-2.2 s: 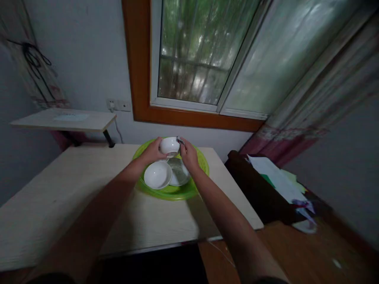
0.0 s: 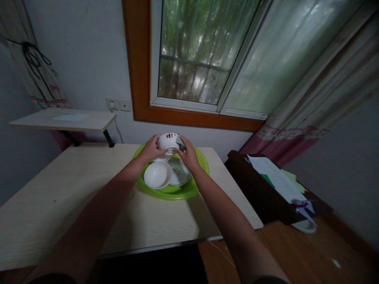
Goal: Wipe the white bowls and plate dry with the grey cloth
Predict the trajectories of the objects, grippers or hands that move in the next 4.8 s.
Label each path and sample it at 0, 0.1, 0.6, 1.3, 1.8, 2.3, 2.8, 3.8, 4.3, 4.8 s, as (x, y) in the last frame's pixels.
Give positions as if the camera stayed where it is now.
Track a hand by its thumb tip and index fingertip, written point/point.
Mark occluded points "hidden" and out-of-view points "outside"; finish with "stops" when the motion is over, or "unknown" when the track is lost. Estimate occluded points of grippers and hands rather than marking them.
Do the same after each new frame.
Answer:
grey cloth: (181, 144) (178, 143) (172, 143) (175, 143) (173, 141) (170, 143) (180, 145) (183, 145) (176, 142) (173, 143)
right hand: (174, 149)/(179, 136) (176, 149)/(177, 136) (176, 151)/(170, 138) (177, 148)/(174, 137) (175, 149)/(170, 138) (173, 151)/(167, 140) (175, 146)/(178, 137) (175, 148)/(181, 138) (178, 148)/(175, 136) (177, 149)/(171, 137)

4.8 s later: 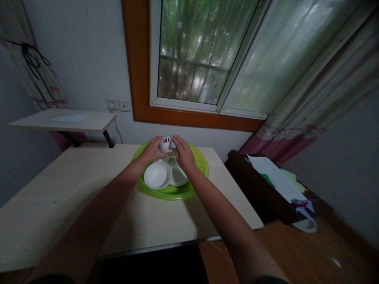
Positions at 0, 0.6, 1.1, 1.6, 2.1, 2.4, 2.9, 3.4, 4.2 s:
grey cloth: (173, 144) (182, 143) (171, 144) (178, 145) (182, 145) (182, 145) (178, 144) (174, 143) (167, 146)
left hand: (167, 153)/(167, 140) (167, 151)/(164, 138) (165, 147)/(162, 137) (164, 144)/(158, 137) (165, 146)/(161, 140) (166, 146)/(162, 138) (165, 146)/(159, 139) (167, 149)/(161, 140) (164, 145)/(163, 140)
right hand: (176, 149)/(170, 138) (183, 146)/(179, 139) (173, 152)/(167, 141) (173, 148)/(177, 138) (175, 147)/(179, 139) (175, 147)/(180, 139) (178, 148)/(176, 137) (174, 150)/(172, 138) (172, 152)/(164, 142)

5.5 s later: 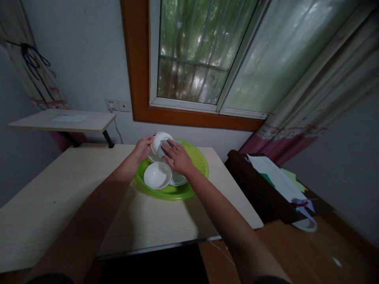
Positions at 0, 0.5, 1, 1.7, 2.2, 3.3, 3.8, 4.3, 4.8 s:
white bowl with red markings: (161, 144) (160, 143) (159, 142) (160, 143) (160, 143) (167, 146) (170, 145) (169, 143) (168, 142)
grey cloth: (163, 148) (165, 149) (166, 149) (162, 148) (163, 148) (180, 143) (182, 144) (165, 145) (175, 141)
left hand: (155, 138)/(156, 137) (154, 138)/(153, 137) (153, 137)/(152, 136) (155, 138)/(154, 137) (153, 138)/(152, 137) (159, 141)/(160, 139) (168, 151)/(165, 139) (166, 152)/(162, 139) (166, 149)/(162, 136)
right hand: (165, 157)/(161, 146) (166, 157)/(161, 147) (166, 156)/(162, 148) (166, 156)/(162, 144) (164, 160)/(159, 148) (172, 148)/(174, 141) (175, 147)/(180, 137) (171, 153)/(165, 141) (176, 148)/(177, 136)

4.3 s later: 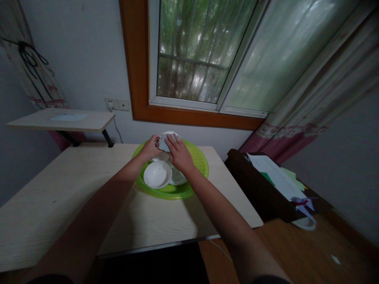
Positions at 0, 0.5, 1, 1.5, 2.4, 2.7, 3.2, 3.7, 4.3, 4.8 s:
grey cloth: (165, 144) (175, 140) (172, 140) (170, 141) (167, 144) (177, 138) (182, 144) (178, 143) (164, 145) (179, 140)
right hand: (170, 152)/(165, 140) (176, 147)/(177, 135) (176, 147)/(174, 135) (173, 148)/(172, 136) (169, 150)/(166, 139) (179, 143)/(178, 135) (173, 146)/(181, 135) (172, 148)/(178, 135) (168, 151)/(164, 141) (180, 143)/(178, 136)

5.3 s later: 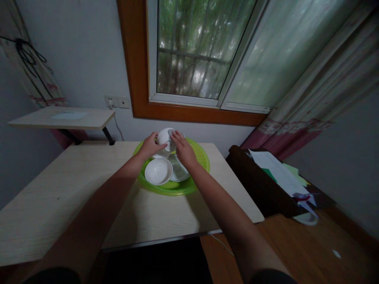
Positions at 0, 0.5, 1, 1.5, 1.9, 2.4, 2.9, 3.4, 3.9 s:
grey cloth: (172, 141) (181, 140) (182, 141) (176, 137) (169, 138) (173, 139) stops
right hand: (178, 145)/(169, 135) (173, 143)/(179, 132) (174, 145)/(180, 134) (173, 145)/(174, 133) (174, 148)/(166, 137) (176, 146)/(171, 135) stops

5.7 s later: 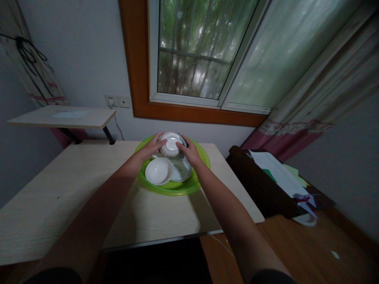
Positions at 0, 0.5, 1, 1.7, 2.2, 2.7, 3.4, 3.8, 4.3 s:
white bowl with red markings: (171, 144) (168, 143) (164, 140) (163, 139) (163, 141) (167, 142) (168, 144) (170, 143) (171, 140)
grey cloth: (184, 144) (179, 140) (172, 139) (172, 139) (170, 142) (178, 146) (177, 140) (182, 142) (182, 139)
left hand: (167, 140)/(166, 133) (165, 141)/(163, 132) (163, 140)/(159, 131) (161, 137)/(156, 129) (163, 139)/(159, 131) (165, 141)/(161, 132) (168, 145)/(165, 133) stops
right hand: (176, 142)/(180, 135) (177, 141)/(177, 134) (170, 150)/(163, 142) (171, 149)/(166, 141) (170, 148)/(171, 134) (172, 145)/(177, 136) (171, 145)/(175, 132) (173, 143)/(179, 133) (175, 143)/(180, 130)

